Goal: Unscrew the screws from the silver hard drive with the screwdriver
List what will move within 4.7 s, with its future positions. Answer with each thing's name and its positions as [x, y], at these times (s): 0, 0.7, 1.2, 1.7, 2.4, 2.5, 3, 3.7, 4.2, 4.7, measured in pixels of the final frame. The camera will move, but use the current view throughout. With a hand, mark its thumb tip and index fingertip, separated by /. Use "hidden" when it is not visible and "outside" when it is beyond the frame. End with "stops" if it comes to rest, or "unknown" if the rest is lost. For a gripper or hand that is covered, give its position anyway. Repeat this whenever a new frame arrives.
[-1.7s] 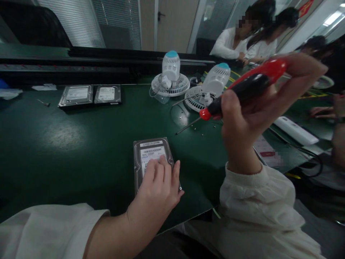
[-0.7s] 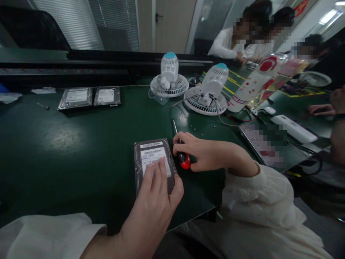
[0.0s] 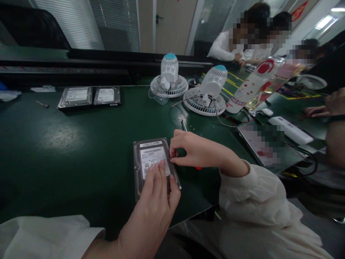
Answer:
red and black screwdriver: [187, 134] [187, 134] [187, 134] [201, 146] [203, 112] [206, 107] [204, 107] [217, 115] [209, 116] [205, 116]
silver hard drive with white label: [155, 167] [154, 166] [154, 164] [154, 146] stops
small silver screw: [171, 160] [199, 121] [195, 119] hidden hidden hidden hidden hidden hidden hidden
left hand: [172, 200]/[172, 177] [171, 198]/[171, 177] [169, 190]/[170, 174] [162, 165]/[166, 155] [170, 186]/[177, 167] [171, 186]/[178, 168] [171, 184]/[177, 166] [172, 185]/[179, 163] stops
right hand: [172, 159]/[174, 161] [201, 121]/[198, 124] [196, 120]/[193, 122] [193, 155]/[200, 146] [204, 114]/[218, 103] [207, 106]/[228, 90] [199, 102]/[219, 76] [214, 110]/[259, 59] [204, 113]/[241, 65] [203, 116]/[227, 67]

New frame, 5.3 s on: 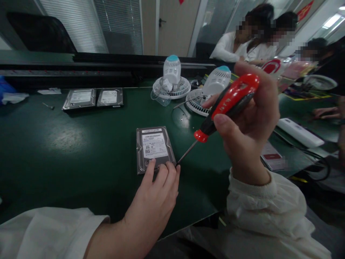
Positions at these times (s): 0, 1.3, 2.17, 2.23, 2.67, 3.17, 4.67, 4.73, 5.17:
red and black screwdriver: [214, 119] [213, 119] [217, 121] [218, 120] [220, 123] stops
right hand: [215, 119]/[234, 67] [224, 118]/[244, 61] [235, 109]/[230, 73] [233, 106]/[232, 73] [240, 103]/[237, 70] [260, 103]/[232, 72] [230, 104]/[227, 85] [243, 106]/[229, 84] [244, 101]/[229, 83]

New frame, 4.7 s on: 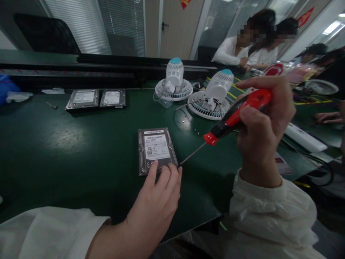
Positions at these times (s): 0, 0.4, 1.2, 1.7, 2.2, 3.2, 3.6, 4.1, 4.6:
red and black screwdriver: [224, 125] [224, 126] [224, 126] [224, 125] [205, 129] [186, 134] [181, 145] stops
left hand: [175, 192]/[180, 168] [174, 192]/[180, 168] [175, 193]/[180, 168] [176, 194]/[181, 168] [178, 193]/[181, 168] [181, 192]/[182, 169] stops
right hand: [248, 109]/[233, 87] [249, 104]/[233, 86] [229, 112]/[243, 93] [235, 116]/[239, 83] unknown

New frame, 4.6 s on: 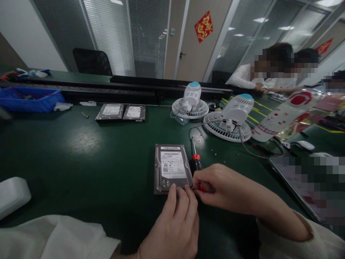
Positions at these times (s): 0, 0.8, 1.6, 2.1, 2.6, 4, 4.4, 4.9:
red and black screwdriver: [197, 163] [197, 163] [198, 163] [238, 137] [235, 137] [205, 148] [199, 148] [206, 149]
silver hard drive with white label: [172, 167] [172, 167] [172, 166] [175, 163] [178, 163] [186, 164] stops
small silver screw: [193, 189] [209, 154] hidden hidden hidden hidden hidden hidden
small silver screw: hidden [155, 191] [155, 191] [155, 191] [155, 191] [155, 191] [172, 187] [172, 187]
left hand: [200, 223]/[194, 198] [196, 224]/[193, 197] [154, 192]/[141, 190] [161, 188]/[153, 175] [165, 188]/[162, 168] [170, 189]/[169, 186] stops
right hand: [198, 191]/[203, 195] [210, 153]/[212, 157] [208, 172]/[192, 173] [236, 139]/[263, 116] [225, 136]/[255, 113] [189, 154]/[240, 97] [194, 150]/[214, 97] [215, 147]/[222, 85]

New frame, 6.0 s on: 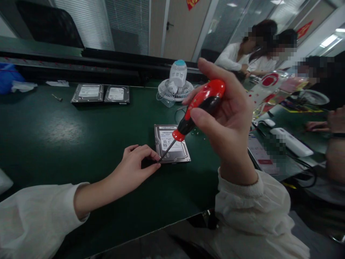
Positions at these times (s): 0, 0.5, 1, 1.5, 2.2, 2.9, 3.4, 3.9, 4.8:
red and black screwdriver: [188, 122] [191, 125] [192, 125] [192, 123] [198, 126] stops
right hand: [191, 112]/[196, 63] [195, 107]/[193, 87] [196, 113]/[195, 88] [201, 116]/[202, 81] [210, 109]/[201, 85] [219, 114]/[207, 86] [204, 118]/[209, 94] unknown

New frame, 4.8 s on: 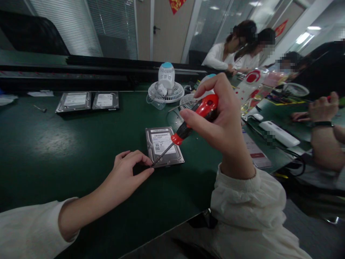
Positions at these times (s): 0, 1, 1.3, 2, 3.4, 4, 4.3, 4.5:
red and black screwdriver: [185, 129] [186, 130] [193, 129] [179, 112] [195, 103] [198, 108] [199, 110] [196, 113]
small silver screw: [153, 166] [152, 167] [152, 165] [153, 166] [158, 128] hidden hidden hidden
left hand: [152, 167]/[149, 166] [152, 167]/[149, 166] [152, 168]/[148, 166] [152, 165]/[149, 169] [157, 129]/[157, 129] [152, 151]/[150, 140] [155, 154]/[153, 142] [160, 159]/[157, 145]
right hand: [181, 113]/[195, 99] [193, 116]/[194, 97] [204, 97]/[202, 107] [177, 105]/[181, 104] [203, 88]/[211, 92] unknown

